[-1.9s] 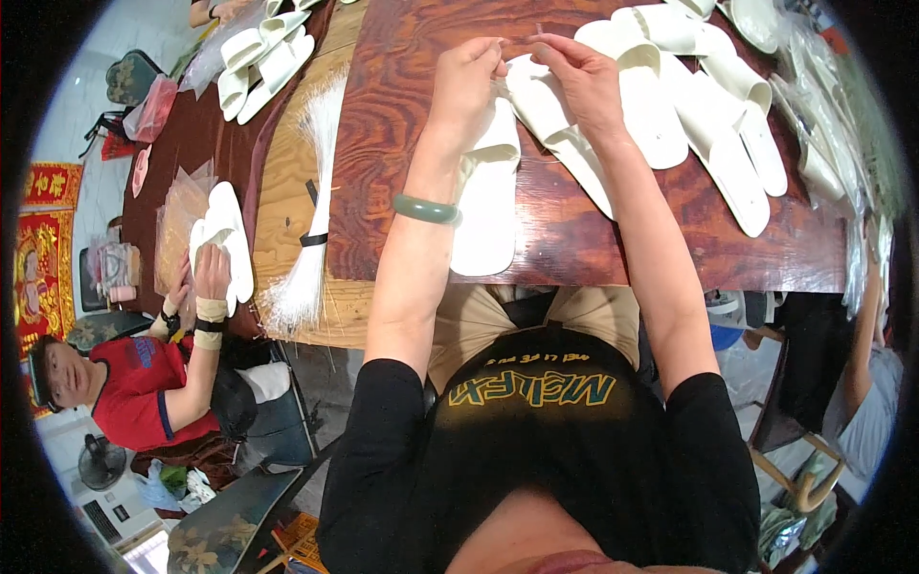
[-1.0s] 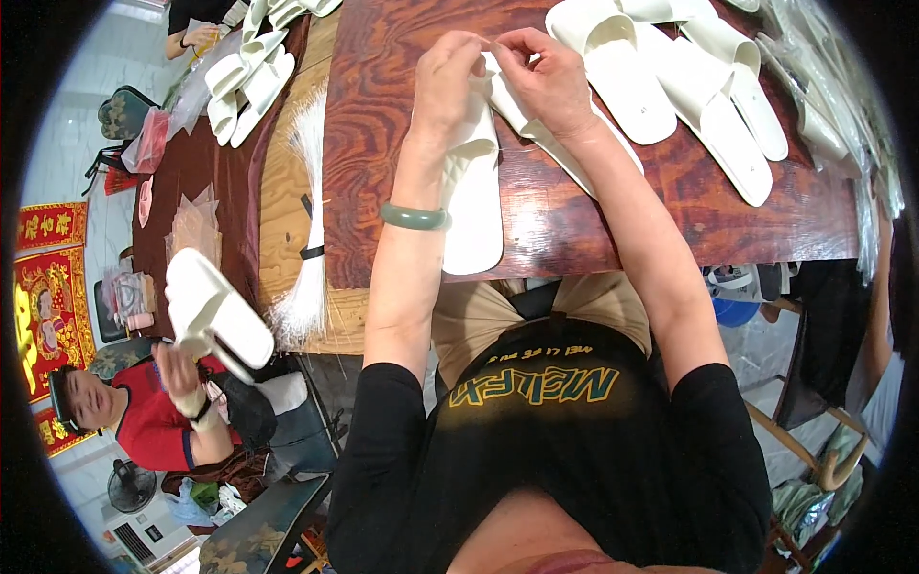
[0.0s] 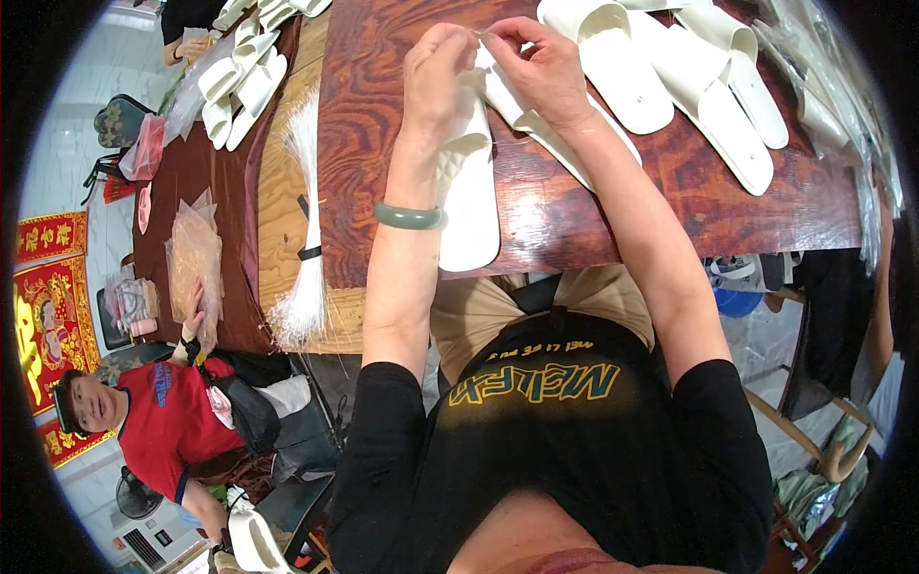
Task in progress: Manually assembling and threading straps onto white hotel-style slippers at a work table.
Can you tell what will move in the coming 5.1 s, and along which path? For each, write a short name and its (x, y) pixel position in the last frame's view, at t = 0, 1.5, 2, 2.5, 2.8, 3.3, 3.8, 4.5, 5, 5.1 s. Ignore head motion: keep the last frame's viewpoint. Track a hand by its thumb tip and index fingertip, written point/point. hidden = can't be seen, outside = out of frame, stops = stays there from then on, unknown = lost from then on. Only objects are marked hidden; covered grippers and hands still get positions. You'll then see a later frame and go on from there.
white slipper: (467, 175) (467, 175) (467, 175) (467, 175) (467, 175) (467, 175) (467, 175) (450, 158) (445, 115) (437, 112)
left hand: (461, 34)/(480, 41) (464, 42)/(477, 53) (469, 47)/(477, 56) (463, 42)/(477, 53) (466, 40)/(481, 51) (470, 41)/(482, 53) (438, 25)/(454, 31) (519, 152)/(453, 125) (517, 107)/(474, 86) (500, 108)/(473, 85)
right hand: (488, 40)/(490, 35) (488, 43)/(489, 38) (489, 42)/(489, 37) (491, 43)/(490, 37) (490, 43)/(490, 38) (491, 41)/(491, 38) (506, 30)/(504, 27) (535, 13)/(534, 19) (534, 4)/(520, 11) (526, 9)/(513, 15)

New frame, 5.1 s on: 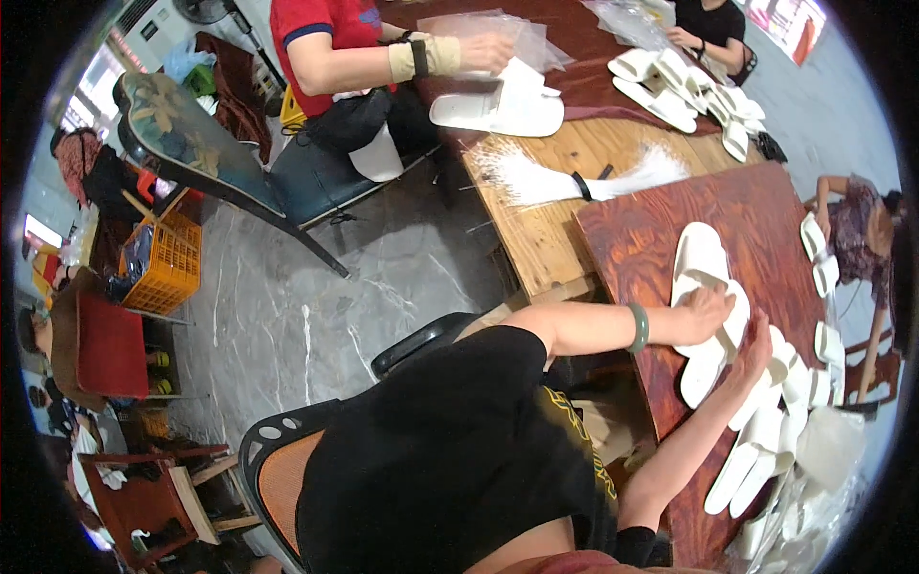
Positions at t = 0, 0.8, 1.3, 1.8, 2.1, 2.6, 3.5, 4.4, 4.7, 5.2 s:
white slipper: (698, 276) (699, 265) (699, 268) (689, 243) (697, 262) (697, 261) (727, 300) (698, 260) stops
white slipper: (714, 347) (706, 339) (705, 341) (688, 321) (690, 323) (690, 319) (722, 356) (720, 312) (723, 337) (720, 337)
left hand: (709, 320)/(720, 297) (708, 305)/(718, 293) (706, 307)/(721, 288) (693, 283)/(697, 274) (704, 298)/(703, 272) (709, 303)/(704, 276) (719, 292)/(747, 303) (646, 256)/(654, 265) (651, 377)/(644, 389) (724, 314)/(731, 333)
right hand: (766, 317)/(758, 309) (750, 316)/(746, 310) (747, 316)/(742, 313) (731, 306)/(720, 303) (735, 299)/(730, 299) (732, 298)/(728, 302) (720, 433)/(727, 431) (673, 282)/(682, 289) (697, 313)/(693, 322) (623, 471)/(616, 464)

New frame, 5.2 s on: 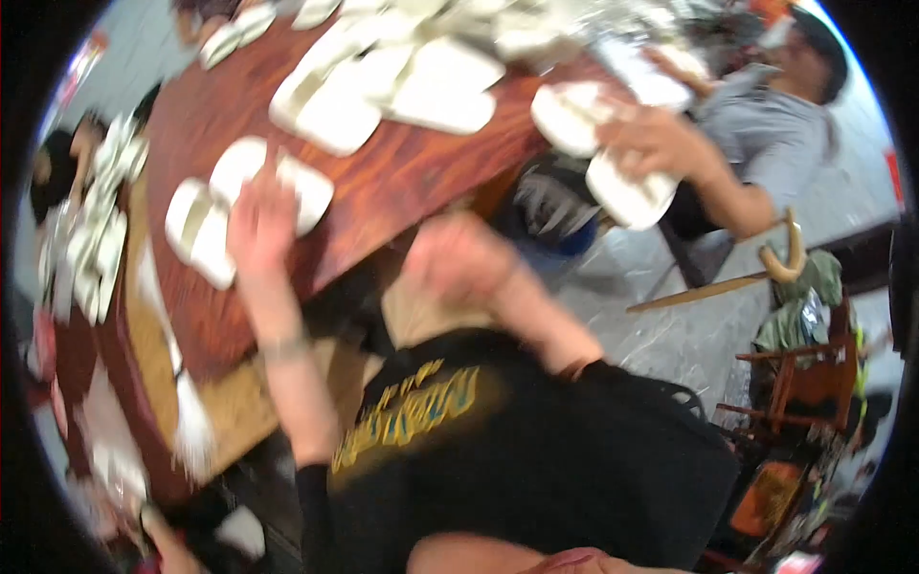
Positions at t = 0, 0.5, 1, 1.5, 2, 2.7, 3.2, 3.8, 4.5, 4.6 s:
white slipper: (204, 232) (189, 232) (190, 228) (190, 222) (190, 220) (124, 273) (103, 396) (125, 419) (112, 422) (112, 422)
white slipper: (273, 184) (261, 193) (259, 206) (247, 207) (241, 207) (147, 263) (116, 377) (121, 398) (81, 383) (81, 383)
white slipper: hidden (386, 134) (375, 142) (367, 143) (369, 135) (234, 158) (219, 212) (219, 212) (230, 222) (232, 229)
white slipper: hidden (411, 51) (411, 51) (411, 51) (397, 46) (250, 85) (252, 147) stops
left hand: (246, 189)/(268, 169) (253, 194)/(233, 222) (240, 206)/(213, 215) (223, 212)/(212, 212) (223, 215)/(214, 213) (148, 274)/(150, 270) (111, 396)/(113, 395) (110, 404)/(114, 410) (206, 225)/(185, 205) (207, 227)/(187, 207)
right hand: (415, 300)/(410, 308) (428, 283)/(420, 287) (428, 148)/(440, 78) (405, 147)/(383, 83) (402, 83)/(393, 73) (258, 101)/(249, 92) (235, 79)/(233, 43) (281, 119)/(276, 113) (273, 200)/(277, 183) (271, 211)/(279, 197)

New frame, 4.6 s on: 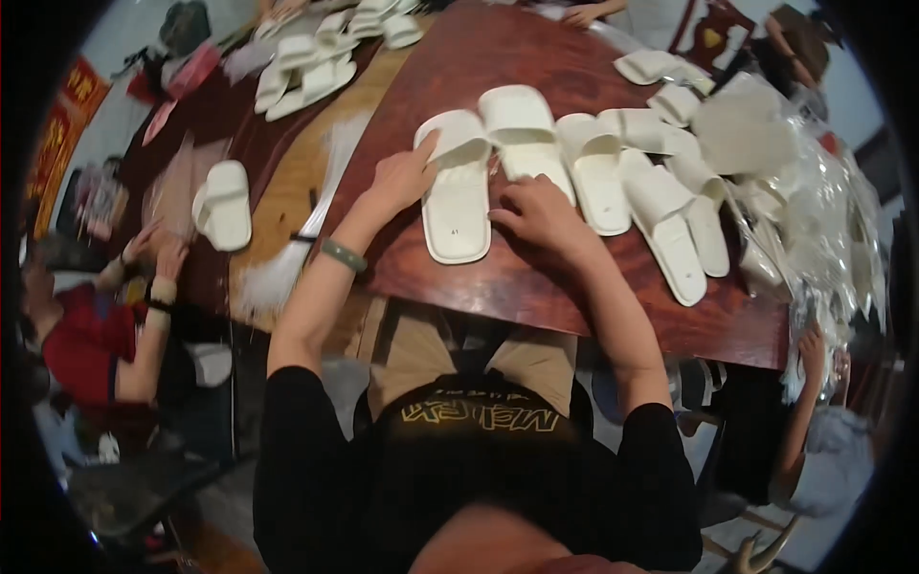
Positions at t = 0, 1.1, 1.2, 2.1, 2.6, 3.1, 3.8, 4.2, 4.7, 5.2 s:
white slipper: (454, 187) (463, 208) (463, 207) (461, 202) (457, 202) (455, 209) stops
white slipper: (526, 146) (535, 215) stops
thin white plastic tie: hidden hidden hidden (495, 207) (500, 214) (492, 207) (509, 198) (510, 204) (536, 323) (613, 272)
left hand: (434, 163)/(430, 129) (445, 192)/(433, 151) (445, 194)/(432, 153) (454, 217)/(462, 217) (479, 231)/(468, 213) (464, 227)/(455, 200) (480, 183)/(481, 189) (485, 196)/(486, 195) (512, 70)/(530, 74) (450, 173)/(467, 183)
right hand: (500, 212)/(512, 205) (558, 199)/(568, 166) (562, 202)/(568, 170) (522, 206)/(527, 205) (512, 229)/(521, 227) (525, 243)/(503, 229) (568, 222)/(534, 210) (562, 223)/(532, 211) (574, 227)/(554, 228) (648, 291)/(645, 287)

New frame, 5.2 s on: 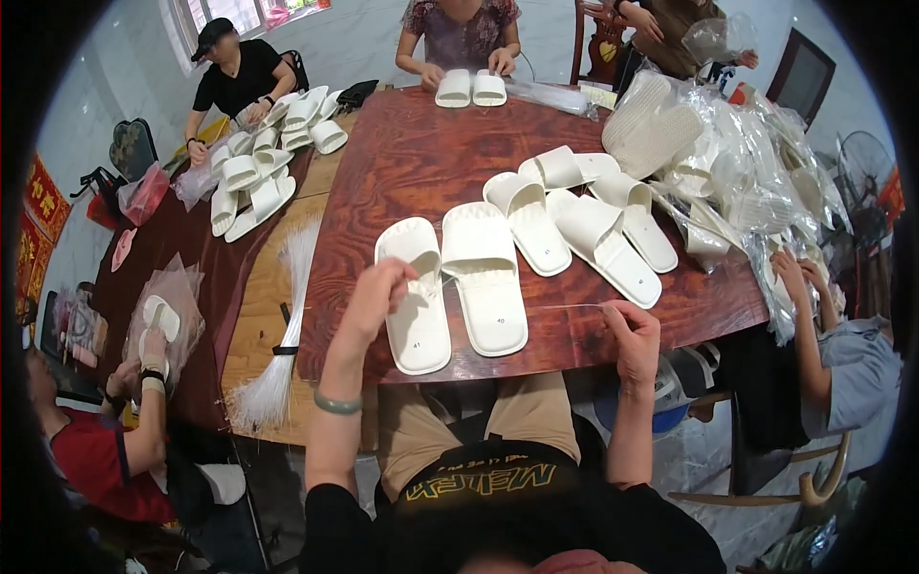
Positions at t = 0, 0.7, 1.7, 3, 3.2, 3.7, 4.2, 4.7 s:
thin white plastic tie: (567, 306) (524, 237) (498, 191) (430, 291) (432, 280) (451, 273) (460, 306) (470, 342)
left hand: (399, 264)/(416, 268) (454, 280)/(453, 262) (502, 210)/(494, 187) (423, 327)/(435, 338) (413, 311)/(419, 325) (420, 262)/(416, 276) (422, 267)/(420, 270) (393, 236)/(391, 239)
right hand: (604, 309)/(600, 307) (541, 247)/(531, 244) (502, 193)/(502, 198) (433, 275)/(434, 268) (441, 260)/(440, 252) (413, 209)/(429, 217) (395, 228)/(404, 231) (402, 208)/(407, 204)

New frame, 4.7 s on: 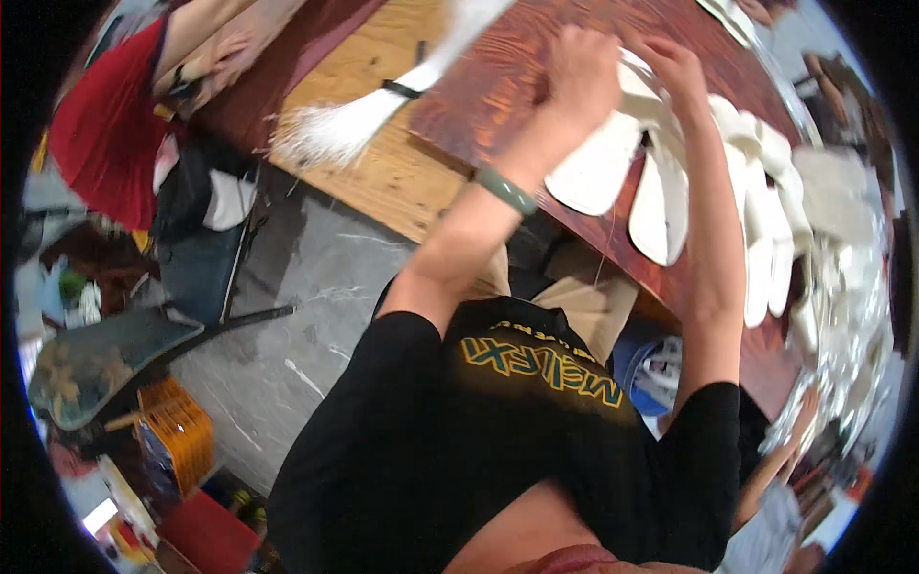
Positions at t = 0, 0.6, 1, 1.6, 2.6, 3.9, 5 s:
thin white plastic tie: (615, 215) (613, 244) (596, 248) (690, 109) hidden (670, 57) (681, 69)
left hand: (619, 61)/(612, 61) (633, 65)/(635, 61) (631, 62)/(632, 60) (686, 103)/(681, 106) (687, 125)/(680, 118) (677, 58)/(682, 68) (677, 65)/(685, 73)
right hand: (634, 44)/(635, 44) (646, 207)/(629, 189) (635, 243)/(629, 220) (673, 210)/(665, 226) (681, 165)/(683, 173) (665, 83)/(663, 83) (685, 84)/(676, 78)

